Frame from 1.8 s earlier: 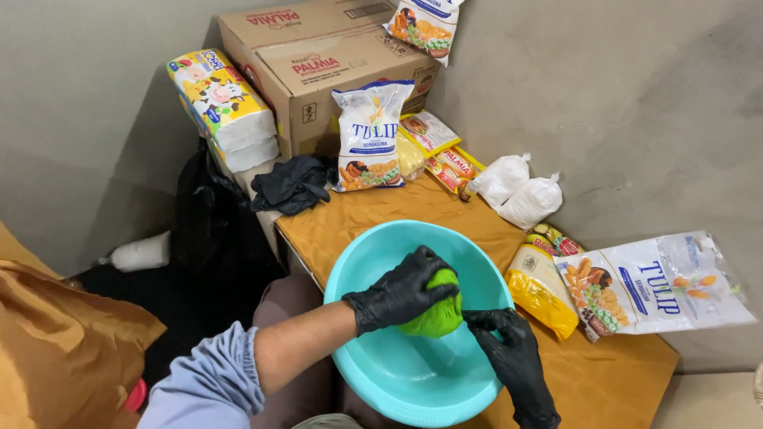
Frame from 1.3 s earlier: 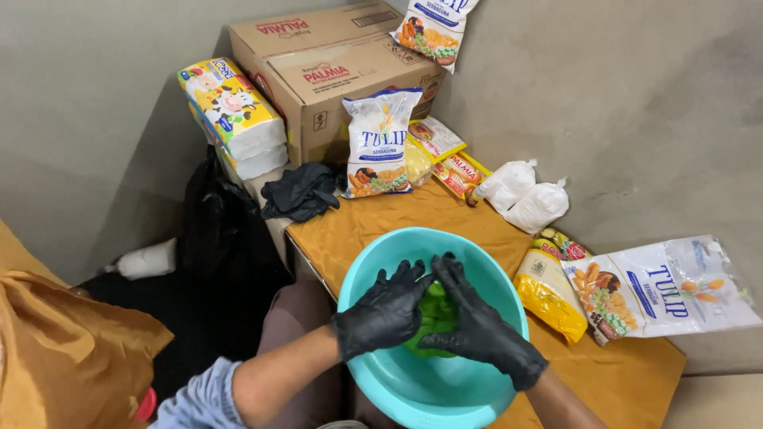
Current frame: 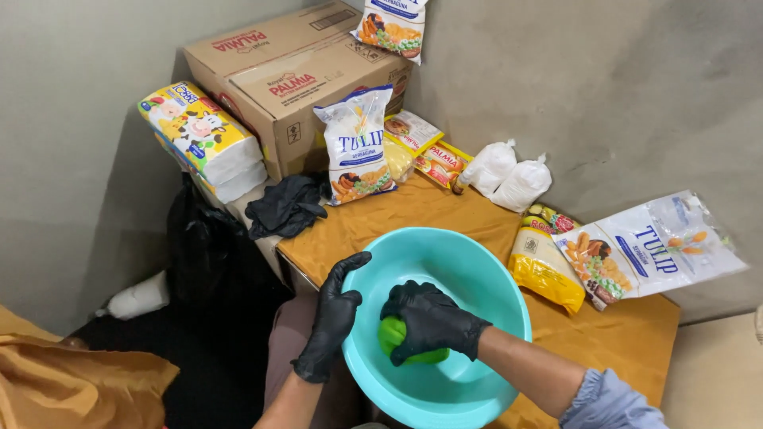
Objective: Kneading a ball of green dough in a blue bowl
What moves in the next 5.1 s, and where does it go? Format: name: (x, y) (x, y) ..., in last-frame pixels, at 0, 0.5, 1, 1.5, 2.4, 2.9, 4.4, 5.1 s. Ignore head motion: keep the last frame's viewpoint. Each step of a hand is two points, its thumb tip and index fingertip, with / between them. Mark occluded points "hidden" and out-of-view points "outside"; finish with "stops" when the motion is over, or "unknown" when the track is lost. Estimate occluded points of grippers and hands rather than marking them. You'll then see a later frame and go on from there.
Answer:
ball of green dough: (412, 336) (432, 318) (406, 329) (434, 296) (415, 340) (430, 312) (432, 318) (411, 318)
left hand: (357, 300)/(366, 254) (354, 306)/(360, 258) (359, 302)/(364, 260) (357, 301)/(361, 256) (354, 305)/(358, 259) (356, 293)/(360, 253) (357, 283)/(359, 240) (358, 287)/(362, 247)
right hand: (386, 367)/(382, 321) (425, 328)/(434, 291) (396, 369)/(371, 299) (410, 305)/(418, 267) (380, 333)/(386, 310) (407, 382)/(381, 296) (397, 317)/(402, 298) (393, 353)/(385, 289)

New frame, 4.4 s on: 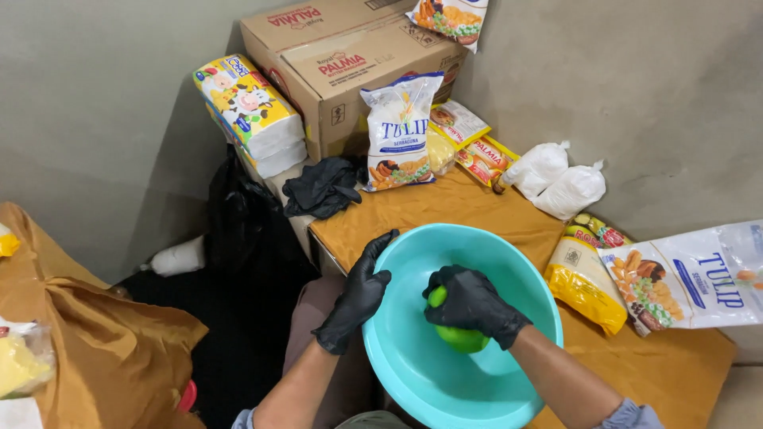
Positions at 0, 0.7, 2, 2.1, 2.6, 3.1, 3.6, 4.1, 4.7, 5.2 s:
ball of green dough: (458, 319) (437, 317) (438, 298) (453, 289) (434, 313) (457, 309) (446, 343) (460, 313) (435, 346) (461, 329)
left hand: (385, 274)/(392, 231) (386, 278)/(394, 239) (380, 281)/(392, 237) (379, 281)/(392, 236) (386, 281)/(397, 236) (382, 284)/(394, 241) (388, 288)/(399, 244) (383, 290)/(396, 250) (386, 293)/(397, 242) (384, 286)/(394, 242)
right hand: (422, 313)/(429, 295) (414, 350)/(413, 284) (425, 305)/(436, 268) (450, 302)/(458, 256) (422, 350)/(418, 269) (444, 325)/(448, 283) (432, 377)/(424, 313) (440, 322)/(451, 287) (410, 362)/(416, 313) (462, 349)/(478, 292)

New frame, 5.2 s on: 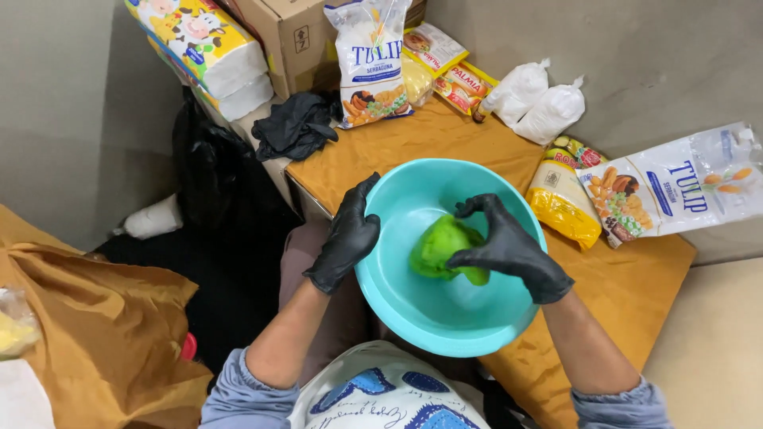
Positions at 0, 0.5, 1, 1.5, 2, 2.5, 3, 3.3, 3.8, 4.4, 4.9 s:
ball of green dough: (448, 249) (425, 254) (431, 240) (408, 227) (428, 278) (410, 288) (453, 273) (436, 272) (451, 249) (433, 238) (434, 257)
left hand: (369, 217)/(376, 172) (370, 217)/(378, 169) (369, 219)/(373, 179) (367, 223)/(374, 173) (364, 227)/(374, 179) (371, 237)/(383, 182) (362, 234)/(363, 182) (362, 233)/(369, 179) (358, 237)/(370, 184) (363, 225)/(370, 176) (363, 225)/(370, 181)
right hand: (450, 266)/(463, 213) (390, 252)/(397, 229) (422, 281)/(429, 196) (386, 243)/(397, 189) (443, 285)/(441, 222) (397, 292)/(387, 248) (442, 310)/(453, 218) (402, 287)/(416, 259) (464, 266)/(460, 231) (396, 243)/(399, 219) (462, 266)/(437, 186)

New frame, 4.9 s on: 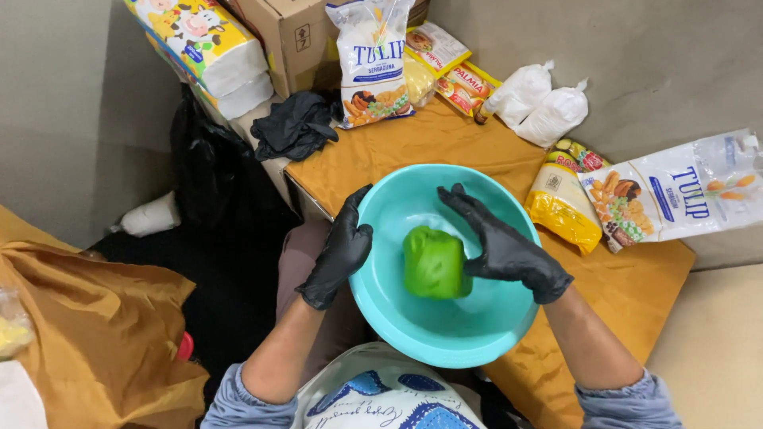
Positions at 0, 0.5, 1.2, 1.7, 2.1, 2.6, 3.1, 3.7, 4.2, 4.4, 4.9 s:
ball of green dough: (435, 262) (425, 288) (449, 290) (437, 267) (450, 258) (415, 249) (433, 266) (432, 245) (420, 253) (419, 249) (457, 263)
right hand: (464, 271)/(439, 191) (387, 297)/(385, 255) (442, 336)/(427, 261) (397, 257)/(413, 242) (456, 265)/(441, 228) (387, 248)/(393, 218) (427, 306)/(420, 225) (431, 262)/(432, 188) (406, 272)/(409, 227) (392, 251)/(403, 222) (458, 302)/(450, 218)

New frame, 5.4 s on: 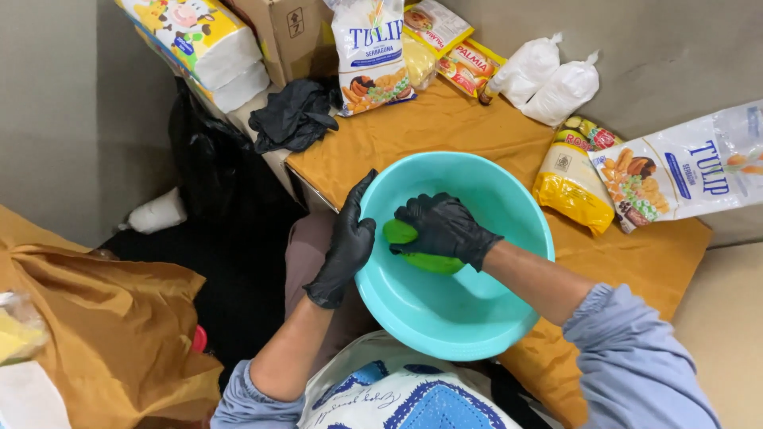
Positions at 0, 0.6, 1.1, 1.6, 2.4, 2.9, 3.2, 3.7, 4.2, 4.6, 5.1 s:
ball of green dough: (424, 245) (448, 238) (425, 230) (434, 257) (459, 224) (415, 249) (432, 229) (451, 240) (452, 221) (428, 235) (427, 211)
left hand: (367, 221)/(372, 167) (370, 217)/(377, 177) (371, 225)/(372, 176) (375, 228)/(378, 182) (372, 230)/(376, 182) (370, 229)/(373, 177) (368, 229)/(372, 174) (370, 224)/(376, 171) stops
right hand: (397, 253)/(401, 214) (451, 275)/(447, 201) (406, 230)/(413, 195) (435, 316)/(418, 232) (473, 251)/(471, 170) (380, 258)/(390, 230) (399, 223)/(411, 198) (440, 273)/(441, 212) (429, 207)/(436, 183) (438, 258)/(419, 212) (409, 213)/(418, 181)

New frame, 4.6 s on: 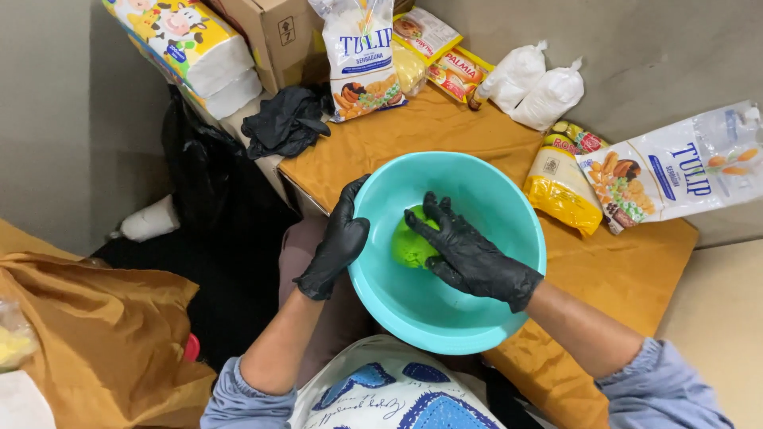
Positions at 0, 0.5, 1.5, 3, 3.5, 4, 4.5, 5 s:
ball of green dough: (417, 238) (417, 215) (430, 242) (457, 256) (456, 256) (435, 276) (439, 275) (431, 226)
light blue plastic bowl: (447, 253) (445, 252) (441, 253) (445, 240) stops
left hand: (359, 226)/(369, 177) (356, 225)/(366, 175) (462, 268)/(468, 228) (474, 274)/(460, 275) (489, 273)/(474, 221) (439, 297)/(457, 266) (455, 279)/(453, 232) (437, 235)/(435, 183)
right hand: (427, 261)/(407, 217) (399, 218)/(408, 186) (495, 207)/(496, 195) (507, 209)/(498, 203) (494, 207)/(492, 204) (499, 207)/(496, 200) (491, 210)/(490, 202) (494, 208)/(494, 196)

